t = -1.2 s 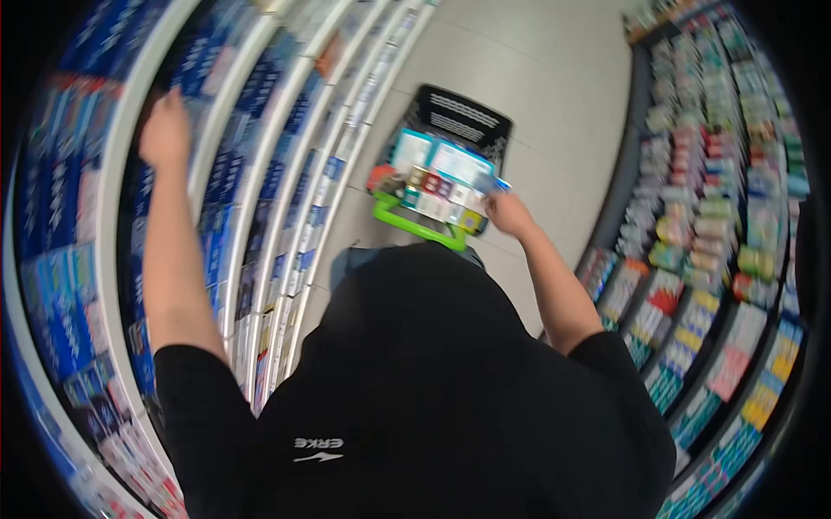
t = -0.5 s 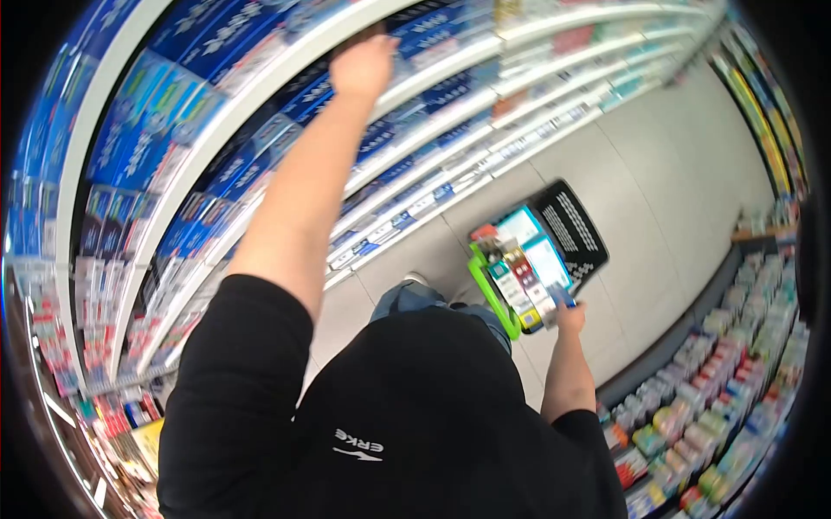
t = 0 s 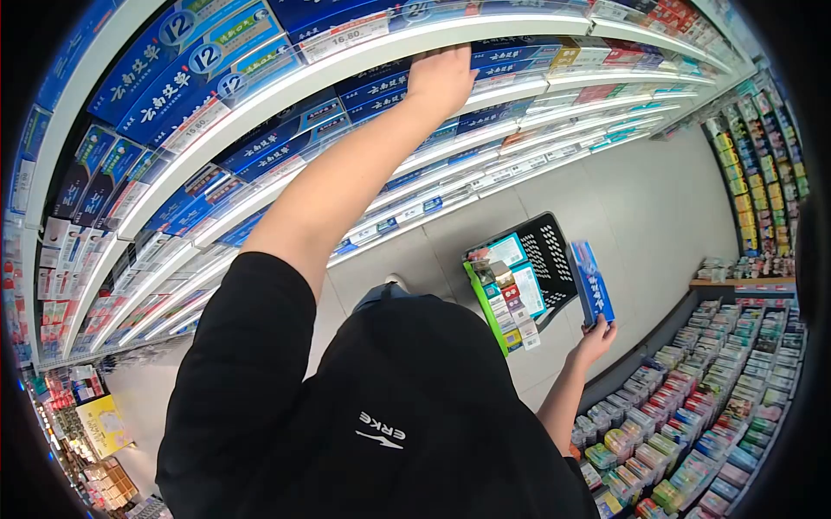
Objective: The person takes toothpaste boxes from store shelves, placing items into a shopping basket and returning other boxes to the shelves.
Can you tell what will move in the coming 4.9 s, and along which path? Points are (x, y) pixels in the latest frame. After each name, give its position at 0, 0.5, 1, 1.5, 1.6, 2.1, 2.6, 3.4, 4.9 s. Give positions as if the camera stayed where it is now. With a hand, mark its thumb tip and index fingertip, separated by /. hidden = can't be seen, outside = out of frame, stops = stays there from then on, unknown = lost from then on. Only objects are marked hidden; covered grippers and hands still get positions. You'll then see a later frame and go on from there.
blue toothpaste box: (592, 283) (544, 219) (494, 193) (456, 191) (445, 195) (376, 219) (374, 240) (384, 198) (385, 110)
left hand: (478, 76)/(463, 37) (324, 117)/(303, 99) (349, 102)/(329, 82) (350, 117)/(339, 90) (343, 140)/(337, 110) (344, 197)/(356, 188) (393, 262)/(404, 200) (355, 242)/(348, 197) (306, 126)/(278, 104)
right hand: (603, 316)/(607, 314) (597, 279)/(587, 266) (565, 239)/(554, 218) (510, 247)/(537, 208) (494, 265)/(529, 223) (427, 282)/(426, 247) (406, 217)/(379, 195) (421, 212)/(401, 182) (422, 125)/(411, 96)

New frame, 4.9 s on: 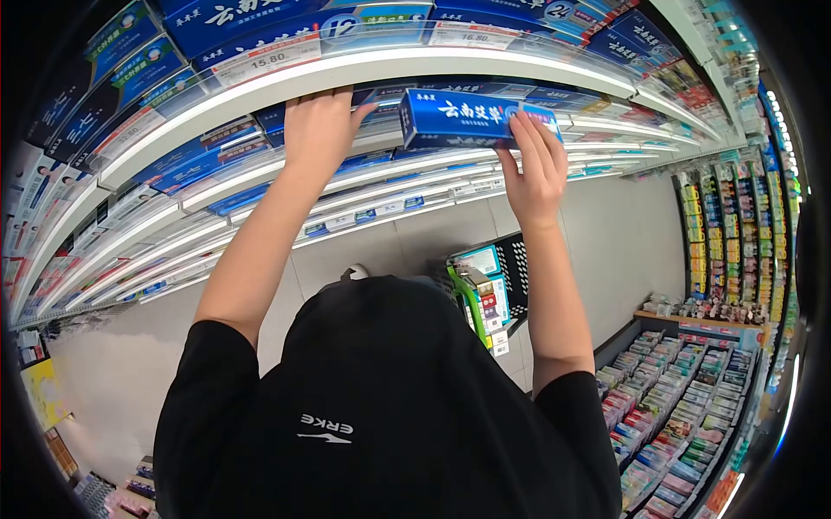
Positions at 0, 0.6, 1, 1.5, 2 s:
blue toothpaste box: (478, 121) (440, 87) (454, 89) stops
left hand: (373, 104)/(352, 69) (371, 110)/(346, 77) (374, 108)/(346, 74) (391, 95)/(363, 71) (373, 92)/(360, 76)
right hand: (504, 146)/(516, 120) (453, 93)/(460, 67) (455, 88)/(462, 68) (484, 86)/(501, 62) (476, 94)/(485, 66)

